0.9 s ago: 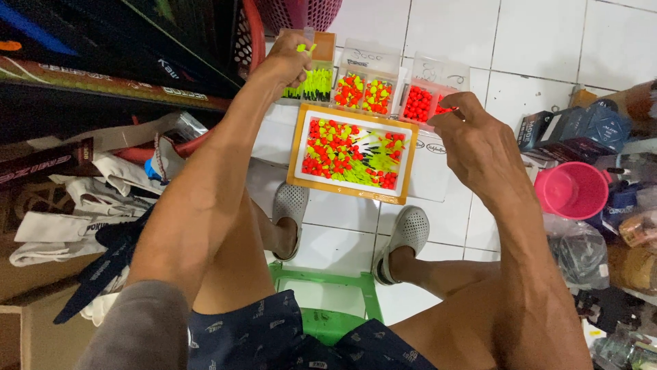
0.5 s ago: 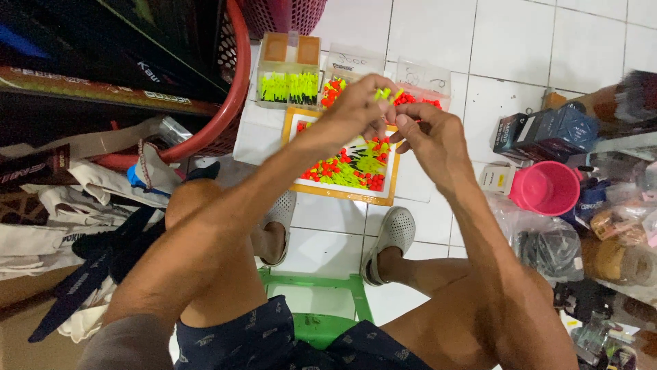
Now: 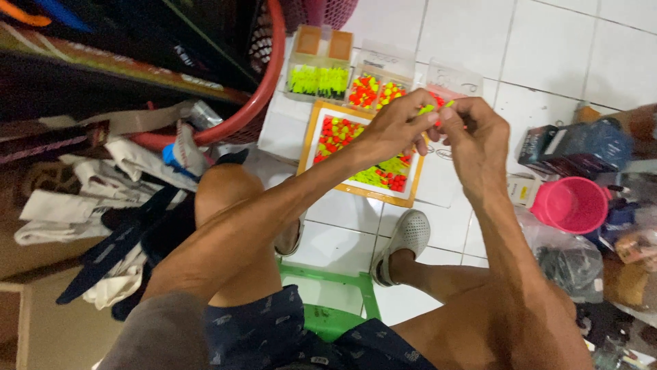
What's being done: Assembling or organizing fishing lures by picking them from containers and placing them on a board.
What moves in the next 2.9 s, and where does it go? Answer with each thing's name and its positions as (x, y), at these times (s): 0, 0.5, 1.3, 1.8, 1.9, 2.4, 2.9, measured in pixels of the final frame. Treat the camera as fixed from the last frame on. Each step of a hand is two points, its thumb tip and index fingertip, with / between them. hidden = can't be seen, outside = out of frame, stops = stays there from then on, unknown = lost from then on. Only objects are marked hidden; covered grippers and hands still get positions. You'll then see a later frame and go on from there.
yellow lure stem with black tip: (435, 107) (425, 97) hidden hidden hidden hidden hidden
yellow lure stem with black tip: hidden hidden hidden (380, 66) (406, 81) (440, 107) (474, 102)
left hand: (436, 114)/(438, 113) (429, 97)/(435, 107) (331, 68)/(329, 75) (390, 79)/(380, 61) (412, 93)/(409, 78) (439, 120)/(441, 108) (375, 42)/(372, 46)
right hand: (445, 109)/(442, 113) (447, 104)/(439, 106) (454, 110)/(449, 107) (459, 108)/(453, 104) (455, 111)/(450, 106) (440, 109)/(439, 109) (488, 92)/(481, 100)

